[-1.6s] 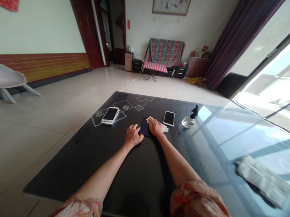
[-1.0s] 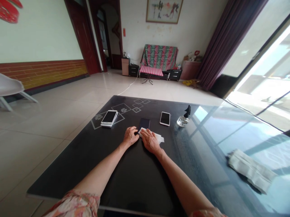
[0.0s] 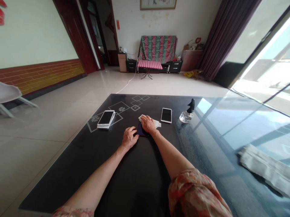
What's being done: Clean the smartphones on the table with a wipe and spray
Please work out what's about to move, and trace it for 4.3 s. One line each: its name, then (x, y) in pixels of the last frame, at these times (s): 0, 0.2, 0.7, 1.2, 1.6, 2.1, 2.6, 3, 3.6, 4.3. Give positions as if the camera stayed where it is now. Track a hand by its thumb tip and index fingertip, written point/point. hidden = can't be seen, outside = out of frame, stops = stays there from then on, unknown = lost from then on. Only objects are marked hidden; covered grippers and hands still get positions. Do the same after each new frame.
white wipe: (152, 122) (152, 125) (153, 133) (152, 123) (153, 125) (151, 133) (152, 122) (153, 123) (152, 128) (153, 124)
left hand: (137, 134)/(139, 132) (137, 135)/(138, 131) (134, 128)/(138, 126) (137, 125)/(140, 123) stops
right hand: (142, 121)/(139, 118) (142, 124)/(139, 121) (141, 133)/(138, 129) (142, 122)/(140, 119) (142, 123)/(140, 120) (140, 135)/(136, 130) (142, 121)/(139, 118) (142, 125)/(139, 122) (144, 132)/(139, 129) (142, 125)/(139, 122)

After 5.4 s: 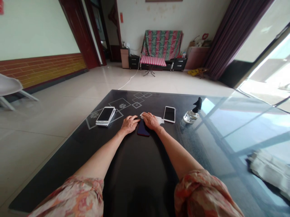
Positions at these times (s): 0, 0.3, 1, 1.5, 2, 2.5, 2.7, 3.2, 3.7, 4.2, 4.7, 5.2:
white wipe: (154, 119) (156, 128) (161, 122) (160, 129) (155, 133) (157, 133) (160, 134) (153, 133) (163, 133) (163, 122) (163, 123) (156, 120)
right hand: (144, 118)/(141, 115) (145, 132)/(141, 128) (150, 120)/(147, 117) (150, 131)/(146, 126) (145, 138)/(140, 132) (146, 138)/(141, 132) (151, 139)/(145, 133) (143, 139)/(137, 133) (153, 137)/(147, 131) (152, 122)/(149, 118) (152, 121)/(149, 118) (145, 118)/(142, 116)

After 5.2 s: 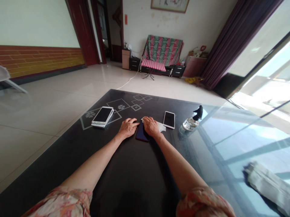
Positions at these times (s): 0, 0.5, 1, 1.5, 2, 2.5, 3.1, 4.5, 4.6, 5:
white wipe: (156, 125) (155, 123) (152, 125) (151, 135) (152, 140) (163, 142) (164, 142) (164, 141) (164, 141) (164, 138)
left hand: (136, 125)/(140, 124) (135, 125)/(140, 125) (131, 123)/(136, 123) (131, 124)/(137, 124) (131, 124)/(137, 125) (133, 125)/(137, 125) (135, 129)/(138, 126) (137, 131)/(140, 126) stops
right hand: (144, 121)/(142, 120) (144, 120)/(142, 118) (139, 124)/(137, 122) (136, 137)/(133, 131) (140, 145)/(135, 140) (151, 139)/(148, 136) (150, 140)/(147, 135) (150, 138)/(148, 134) (149, 139)/(149, 134) (153, 137)/(148, 132)

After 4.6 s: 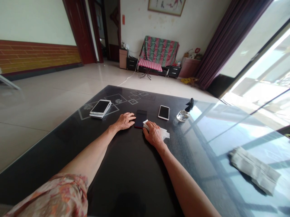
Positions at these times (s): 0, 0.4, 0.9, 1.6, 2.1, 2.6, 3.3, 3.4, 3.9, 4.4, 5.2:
white wipe: (159, 130) (159, 128) (158, 123) (158, 124) (159, 123) (159, 123) (153, 117) (153, 117) (152, 117) (151, 117) (154, 119)
left hand: (133, 122)/(136, 118) (133, 122)/(136, 119) (134, 128)/(137, 119) (136, 125)/(137, 117) (137, 124)/(138, 114) (140, 122)/(141, 117) (145, 125)/(142, 121) (146, 126)/(143, 120) (145, 129)/(147, 114) (145, 132)/(147, 117) (146, 123)/(145, 115)
right hand: (145, 128)/(144, 124) (149, 127)/(144, 123) (148, 128)/(145, 120) (148, 127)/(145, 120) (147, 127)/(145, 120) (148, 125)/(146, 119) (152, 119)/(150, 115) (153, 119)/(150, 115) (152, 120)/(149, 115) stops

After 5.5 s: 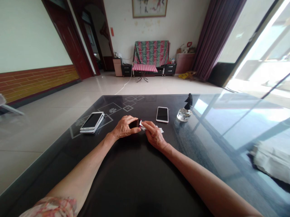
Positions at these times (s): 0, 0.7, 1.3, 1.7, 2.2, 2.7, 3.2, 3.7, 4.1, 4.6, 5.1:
white wipe: (149, 126) (149, 126) (149, 126) (148, 127) (149, 120) (149, 126) (149, 124) (149, 126) (148, 120) (149, 125) (156, 126)
left hand: (141, 129)/(139, 121) (142, 131)/(141, 122) (141, 130)/(140, 121) (140, 129)/(139, 121) (139, 126)/(141, 120) (139, 126)/(141, 121) (140, 127)/(142, 121) (140, 127)/(141, 121) (139, 126)/(141, 121) (140, 128)/(142, 122) (139, 134)/(133, 126)
right hand: (148, 129)/(140, 123) (149, 128)/(141, 122) (148, 129)/(140, 123) (147, 130)/(139, 124) (154, 123)/(149, 117) (149, 128)/(140, 121) (150, 127)/(142, 119) (148, 129)/(140, 122) (153, 124)/(146, 117) (150, 128)/(142, 120) (152, 125)/(146, 119)

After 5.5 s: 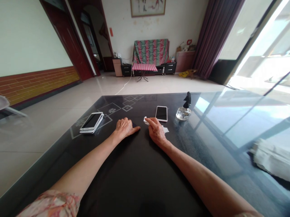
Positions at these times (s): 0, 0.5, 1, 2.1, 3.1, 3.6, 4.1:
dark smartphone with red edges: (132, 129) (130, 128) (131, 130) (132, 127) (133, 123) stops
left hand: (140, 127)/(130, 126) (133, 115)/(125, 118) (118, 131)/(136, 122) (133, 133)/(138, 122) (137, 129)/(140, 118) stops

